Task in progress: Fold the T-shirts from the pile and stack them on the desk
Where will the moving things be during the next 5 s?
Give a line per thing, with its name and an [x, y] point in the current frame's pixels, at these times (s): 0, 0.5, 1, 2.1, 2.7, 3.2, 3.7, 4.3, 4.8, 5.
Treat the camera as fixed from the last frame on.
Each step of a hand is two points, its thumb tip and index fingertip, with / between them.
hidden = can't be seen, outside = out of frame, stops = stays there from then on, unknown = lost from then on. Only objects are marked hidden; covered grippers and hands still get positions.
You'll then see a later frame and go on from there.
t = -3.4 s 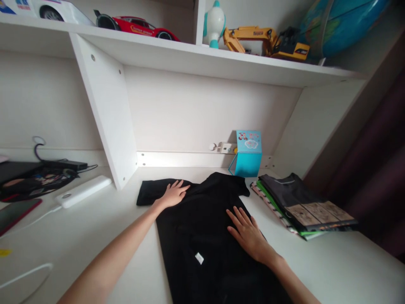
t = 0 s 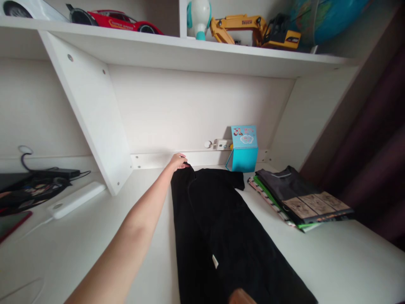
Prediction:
black T-shirt with colorful print: [218, 228] [220, 227] hidden [211, 223] [210, 230] [206, 232] [207, 233] [210, 234] [203, 238] [202, 241]
left hand: [188, 161]/[186, 157] [198, 173]/[196, 169] unknown

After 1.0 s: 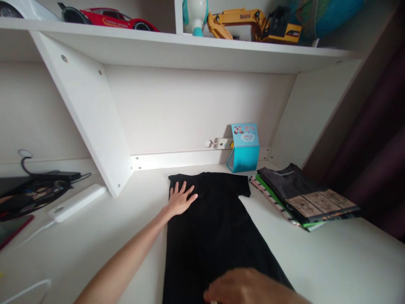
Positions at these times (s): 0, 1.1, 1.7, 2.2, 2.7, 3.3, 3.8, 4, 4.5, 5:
black T-shirt with colorful print: hidden [213, 223] [212, 230] [208, 232] [209, 233] [212, 234] [205, 239] [204, 242] [206, 249] [198, 243]

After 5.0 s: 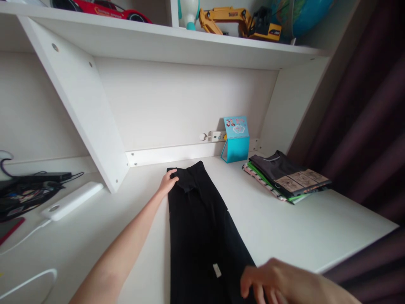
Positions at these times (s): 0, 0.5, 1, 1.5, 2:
right hand: [251, 284]/[240, 281] [198, 171]/[196, 166] [196, 183]/[199, 183] [203, 187]/[203, 194] [199, 195]/[195, 184]

